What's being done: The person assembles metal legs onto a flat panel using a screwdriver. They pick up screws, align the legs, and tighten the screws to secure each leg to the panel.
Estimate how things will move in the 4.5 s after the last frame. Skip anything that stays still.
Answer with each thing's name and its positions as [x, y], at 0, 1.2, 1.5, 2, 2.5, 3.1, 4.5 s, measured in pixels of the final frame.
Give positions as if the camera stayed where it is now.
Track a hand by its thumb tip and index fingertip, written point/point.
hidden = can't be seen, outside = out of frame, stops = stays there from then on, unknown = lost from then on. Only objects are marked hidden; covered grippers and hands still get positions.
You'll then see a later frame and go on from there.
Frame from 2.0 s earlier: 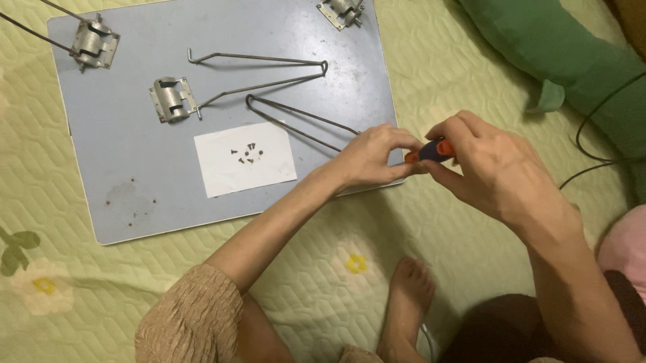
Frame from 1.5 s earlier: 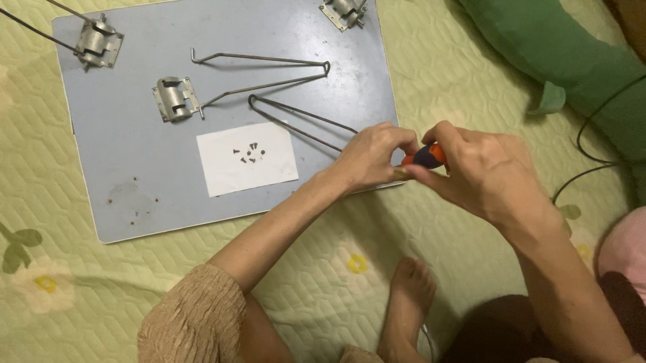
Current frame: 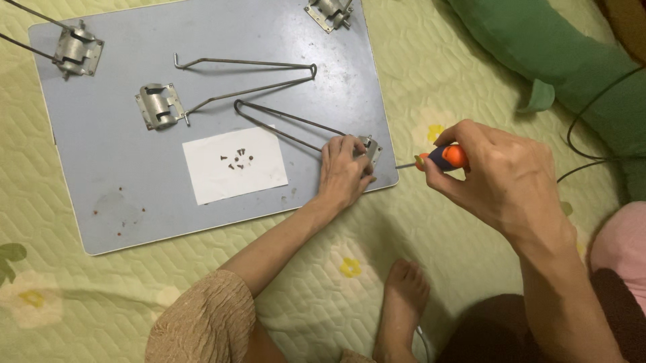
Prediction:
orange and blue screwdriver: [434, 159] [432, 160] [416, 159] [425, 154] [433, 154] [433, 153] [446, 172]
silver hinge bracket: [367, 150] [367, 150] [367, 150] [367, 150] [367, 150] [358, 156] [353, 121]
metal hairpin leg: [290, 126] [290, 126] [290, 126] [290, 126] [282, 127] [285, 125] [267, 121]
left hand: [371, 182]/[367, 172] [270, 156]/[264, 153] [252, 161]/[245, 161] [308, 168]/[315, 136] [332, 153]/[348, 134] [333, 162]/[344, 133] [326, 139]/[326, 111]
right hand: [426, 160]/[451, 149] [423, 162]/[455, 149] [411, 163]/[440, 149] [423, 149]/[448, 139] [438, 148]/[458, 134] [437, 149]/[458, 134] [478, 180]/[463, 186]

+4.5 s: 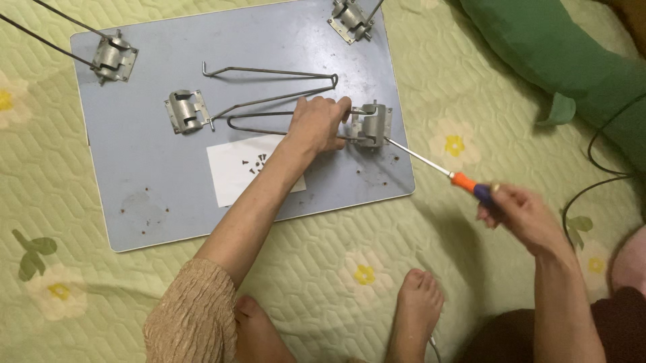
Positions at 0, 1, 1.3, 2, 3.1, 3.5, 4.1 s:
orange and blue screwdriver: [459, 179] [439, 151] stops
silver hinge bracket: [370, 125] [371, 137] [372, 141] [368, 143] [370, 145] stops
metal hairpin leg: [289, 123] [290, 125] [290, 126] [285, 127] [285, 136] [284, 135] [282, 143]
left hand: [341, 144]/[341, 118] [338, 151]/[342, 124] [337, 151]/[341, 127] [337, 153]/[338, 132] [341, 145]/[343, 134] [344, 149]/[347, 128] [342, 155]/[342, 138]
right hand: [492, 188]/[476, 194] [452, 165]/[456, 147] [452, 168]/[457, 136] [393, 166]/[396, 120] [391, 169]/[391, 124] [391, 170]/[392, 125] [395, 173]/[393, 129]

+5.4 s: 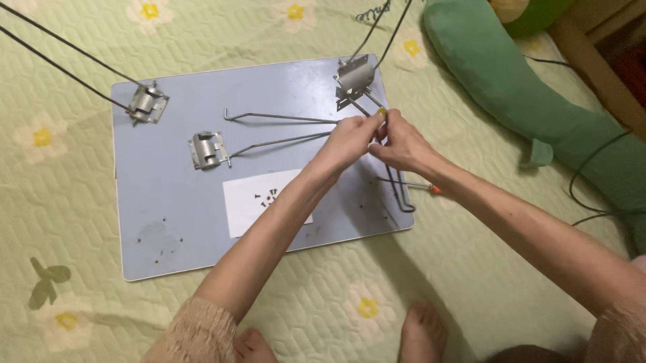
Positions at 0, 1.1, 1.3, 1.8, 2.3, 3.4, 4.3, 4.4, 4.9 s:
silver hinge bracket: [354, 79] [334, 171] [350, 141] [341, 162] [340, 164] [344, 157] stops
metal hairpin leg: [389, 156] [355, 171] [366, 216] [369, 232] [380, 234] [378, 225] [374, 214] [372, 213] [378, 205]
left hand: [377, 114]/[377, 133] [344, 113]/[346, 137] [298, 90]/[350, 118] [295, 106]/[362, 132] [296, 106]/[357, 139] [283, 102]/[357, 127] [294, 104]/[364, 124] [292, 104]/[363, 121] [290, 100]/[367, 124]
right hand: [369, 148]/[384, 124] [351, 153]/[346, 170] [351, 153]/[339, 187] [347, 160]/[350, 198] [350, 176]/[358, 201] [361, 163]/[367, 194] [368, 152]/[365, 182] [371, 153]/[363, 179] [374, 149]/[366, 172]

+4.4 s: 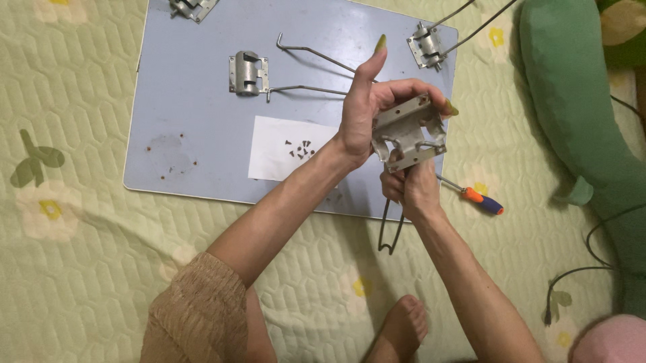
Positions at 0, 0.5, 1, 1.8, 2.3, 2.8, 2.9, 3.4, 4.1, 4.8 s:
silver hinge bracket: [409, 133] [406, 135] [405, 134] [410, 131] [407, 126] [409, 125] [408, 124] [377, 121] [377, 116] [385, 116]
metal hairpin leg: [397, 203] [407, 196] [395, 200] [390, 196] [381, 200] [385, 199] [399, 194] [462, 165] [465, 172] [469, 163]
left hand: [374, 55]/[441, 103] [373, 48]/[443, 107] [370, 42]/[444, 106] [393, 40]/[452, 106] [405, 73]/[438, 105] [409, 64]/[440, 100] [400, 61]/[434, 92] [352, 72]/[403, 91] [359, 76]/[396, 84] [378, 82]/[404, 90]
right hand: [418, 139]/[399, 164] [426, 137]/[406, 158] [417, 137]/[397, 169] [424, 138]/[399, 160] [399, 139]/[392, 170] [409, 136]/[396, 166] [422, 135]/[406, 162] [422, 127]/[433, 146] [419, 124]/[430, 145] [421, 119]/[428, 137]

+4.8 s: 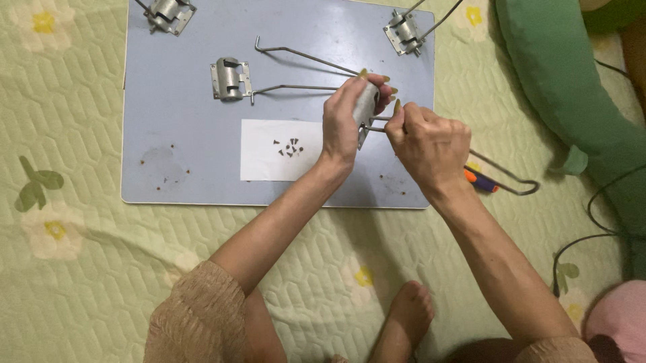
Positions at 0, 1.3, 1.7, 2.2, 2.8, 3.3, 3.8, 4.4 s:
silver hinge bracket: [364, 111] [359, 110] [341, 110] [211, 96] [158, 95] [171, 107] hidden hidden
metal hairpin leg: [452, 149] [470, 149] [442, 158] [404, 156] [301, 96] [300, 97] [304, 94] [317, 107]
silver hinge bracket: [231, 79] [231, 79] [231, 79] [231, 79] [231, 79] [231, 79] [228, 84] [202, 99]
left hand: [353, 78]/[381, 82] [324, 67]/[364, 79] [314, 70]/[349, 76] [191, 68]/[196, 67] [231, 118]/[186, 82] [230, 139]/[185, 101] [255, 115]/[230, 61] [240, 129]/[208, 79]
right hand: [400, 110]/[410, 127] [402, 114]/[411, 129] [409, 127]/[406, 142] [376, 129]/[381, 116] [294, 136]/[307, 75] [299, 127]/[315, 76] [298, 123]/[316, 72] [293, 132]/[313, 81]

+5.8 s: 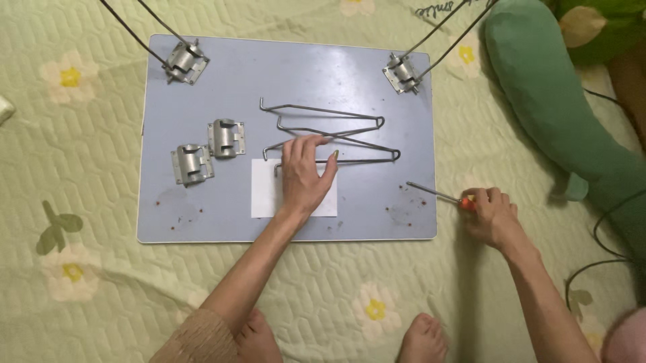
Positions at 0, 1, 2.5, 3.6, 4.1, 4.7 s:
orange and blue screwdriver: [462, 203] [356, 144] [286, 168] stops
blue-grey flat panel: [289, 140] [289, 140] [289, 154] [295, 173] [322, 132] [319, 125]
left hand: [334, 156]/[326, 140] [337, 178]/[332, 160] [266, 236]/[292, 243] [138, 168]/[166, 159] [199, 55]/[204, 75] [185, 50]/[196, 62]
right hand: [474, 220]/[469, 199] [364, 149]/[365, 139] [485, 12]/[441, 33] [500, 247]/[481, 245] [393, 314]/[418, 309] [356, 311]/[386, 308]

